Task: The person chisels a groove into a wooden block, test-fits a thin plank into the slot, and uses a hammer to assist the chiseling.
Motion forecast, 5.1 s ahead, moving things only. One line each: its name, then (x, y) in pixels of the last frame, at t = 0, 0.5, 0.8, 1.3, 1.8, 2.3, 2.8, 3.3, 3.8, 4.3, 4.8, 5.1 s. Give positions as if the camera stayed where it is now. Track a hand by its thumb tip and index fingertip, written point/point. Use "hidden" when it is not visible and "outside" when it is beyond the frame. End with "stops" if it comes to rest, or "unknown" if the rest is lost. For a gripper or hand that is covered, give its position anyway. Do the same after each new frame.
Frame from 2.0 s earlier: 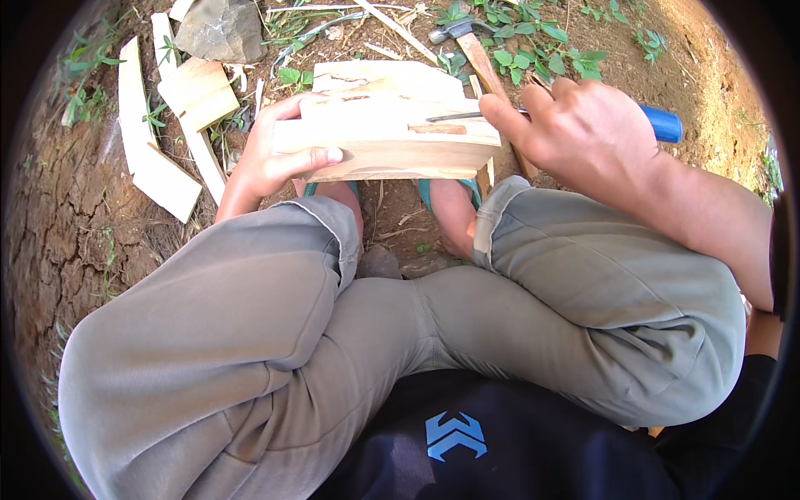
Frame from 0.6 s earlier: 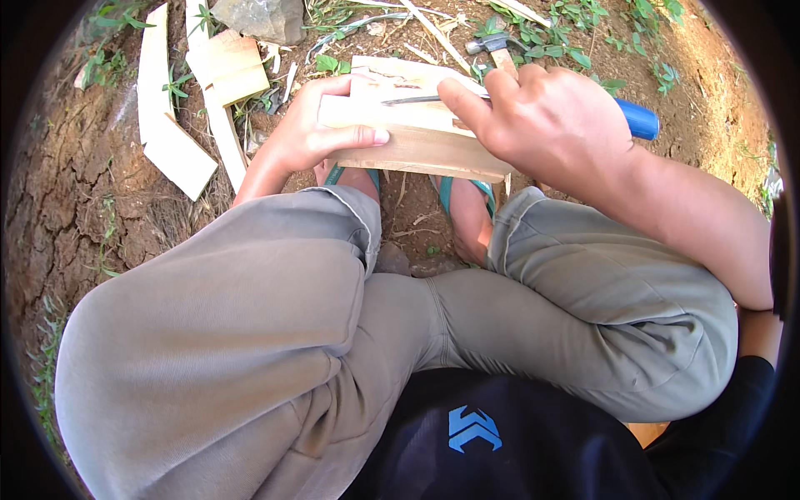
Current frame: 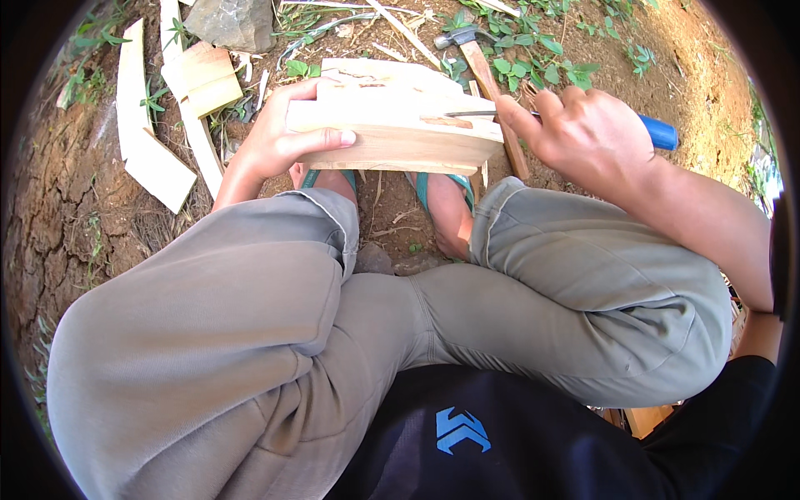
blue-handled chisel: (565, 120) (594, 86) (464, 73) (446, 90) (480, 94) (504, 80) (447, 78) (512, 105) (441, 47) (439, 61) (449, 30) (450, 25)
slotted wooden block with attached board: (398, 125) (394, 125) (390, 124) (380, 128) (384, 129) (389, 126) (387, 127) (389, 129) (394, 124) (393, 133) (386, 142) (383, 143)
thin rectangular wooden plank: (402, 102) (406, 101) (388, 99) (377, 104) (381, 105) (394, 98) (381, 101) (392, 103) (400, 98) (399, 98) (410, 76) (413, 74)
left hand: (346, 140)/(350, 99) (343, 142)/(345, 105) (349, 141)/(352, 104) (346, 145)/(349, 102) (345, 144)/(352, 101) (350, 140)/(354, 102) (348, 143)/(350, 101) (347, 147)/(351, 106) (348, 142)/(351, 105) (352, 148)/(344, 71) (342, 179)/(312, 79) (336, 191)/(330, 104)
right hand: (549, 123)/(537, 107) (574, 98)/(561, 75) (454, 100)/(437, 77) (433, 112)/(414, 88) (460, 112)/(448, 89) (496, 105)/(478, 78) (429, 106)/(416, 85) (499, 129)/(486, 103) (407, 86)/(397, 50) (404, 78)/(406, 77) (408, 46)/(412, 49) (405, 43)/(417, 48)

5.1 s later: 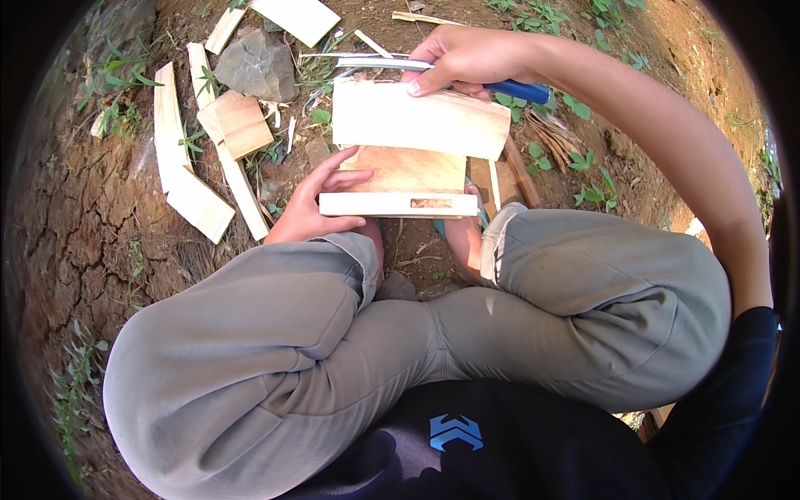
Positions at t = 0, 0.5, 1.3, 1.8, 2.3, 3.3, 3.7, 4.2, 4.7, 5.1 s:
blue-handled chisel: (448, 71) (429, 82) (454, 69) (454, 60) (427, 88) (415, 70) (362, 51) (441, 15) (419, 196) (369, 113)
slotted wooden block with attached board: (402, 181) (398, 173) (398, 173) (398, 173) (398, 173) (398, 173) (398, 173) (398, 173) (399, 158) (361, 83)
thin rectangular wooden plank: (420, 120) (405, 131) (368, 125) (356, 121) (348, 113) (261, 91) (265, 93) (332, 113) (180, 122) (171, 124)
left hand: (362, 226)/(353, 147) (352, 145)/(338, 111) (320, 132)/(321, 120) (313, 131)/(312, 118) (304, 106)/(288, 100) (237, 76)/(210, 78) (237, 81)/(211, 82) (297, 99)/(268, 80) (143, 144)/(128, 151) (137, 145)/(122, 155)
right hand: (410, 93)/(422, 95) (392, 113)/(402, 108) (435, 121)/(414, 86) (430, 104)/(417, 78) (393, 121)/(398, 110) (393, 87)/(395, 75) (361, 60)/(345, 49) (426, 55)/(445, 39) (434, 225)/(420, 193) (387, 155)/(381, 117)

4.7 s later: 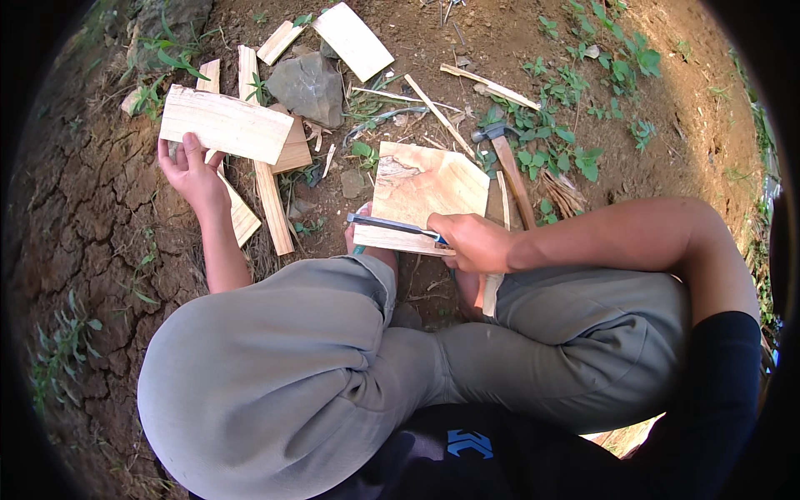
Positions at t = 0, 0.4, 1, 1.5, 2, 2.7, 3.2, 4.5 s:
blue-handled chisel: (440, 237) (414, 158) (423, 108) (481, 108) (507, 96) (447, 75) (403, 99) (300, 80)
slotted wooden block with attached board: (425, 200) (407, 128) (403, 155) stops
thin rectangular wooden plank: (226, 124) (216, 123) (275, 112) (413, 127) (422, 145) stops
claw hammer with wooden handle: (512, 175) (512, 175) (512, 175) (512, 175) (512, 175) (512, 175) (514, 180) (475, 128)
left hand: (188, 135)/(167, 137) (180, 133)/(159, 139) (243, 111)/(216, 108) (397, 106)/(379, 77) (403, 132)/(396, 88) (447, 83)/(448, 49) (418, 101)/(411, 80) (293, 67)/(271, 61)
right hand: (450, 265)/(441, 235) (424, 198)/(424, 163) (419, 132)/(432, 122) (470, 123)/(483, 120) (533, 120)/(521, 90) (502, 118)/(509, 98) (511, 189)/(527, 175) (468, 157)/(488, 130)

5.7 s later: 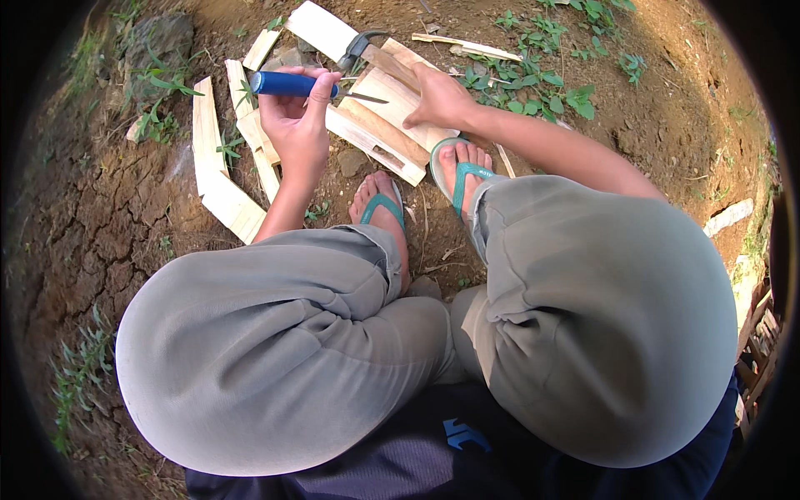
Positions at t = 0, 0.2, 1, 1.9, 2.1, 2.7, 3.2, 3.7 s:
blue-handled chisel: (325, 89) (340, 89) (324, 72) (278, 76) (275, 74) (280, 80) (306, 90) (321, 93)
left hand: (328, 78)/(302, 71) (341, 78)/(317, 69) (326, 58)/(308, 51) (268, 51)/(258, 54) (259, 51)/(249, 55) (271, 55)/(262, 58) (302, 70)/(289, 69) (315, 70)/(305, 69)
right hand: (409, 120)/(418, 80) (413, 119)/(418, 80) (416, 115)/(438, 81) (404, 134)/(421, 87) (406, 129)/(426, 85) (411, 126)/(432, 88) (404, 130)/(417, 92) (404, 125)/(423, 90)

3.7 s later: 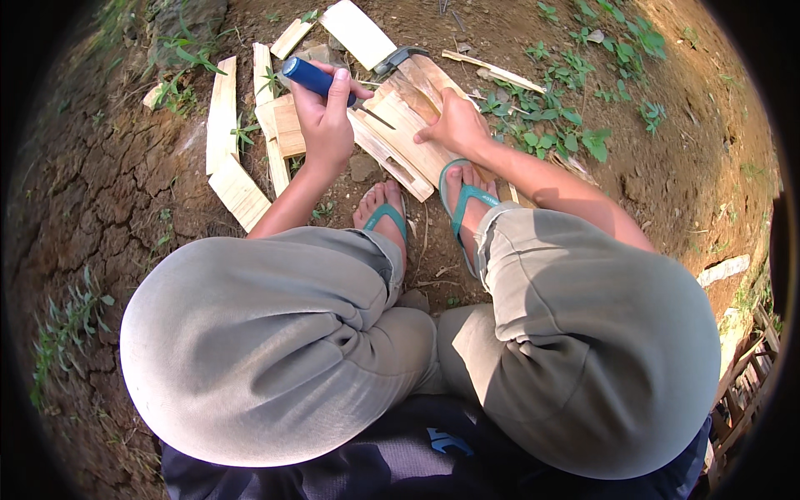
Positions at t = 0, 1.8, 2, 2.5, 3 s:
claw hammer with wooden handle: (450, 100) (469, 107) (444, 111) (454, 109) (457, 109)
left hand: (344, 72)/(333, 70) (360, 72)/(345, 70) (349, 82)/(333, 78) (359, 78)/(344, 74) (366, 99)/(346, 90)
right hand: (420, 139)/(444, 106) (453, 144)/(475, 103) (425, 150)/(445, 110) (423, 139)/(444, 114) (432, 131)/(443, 113)

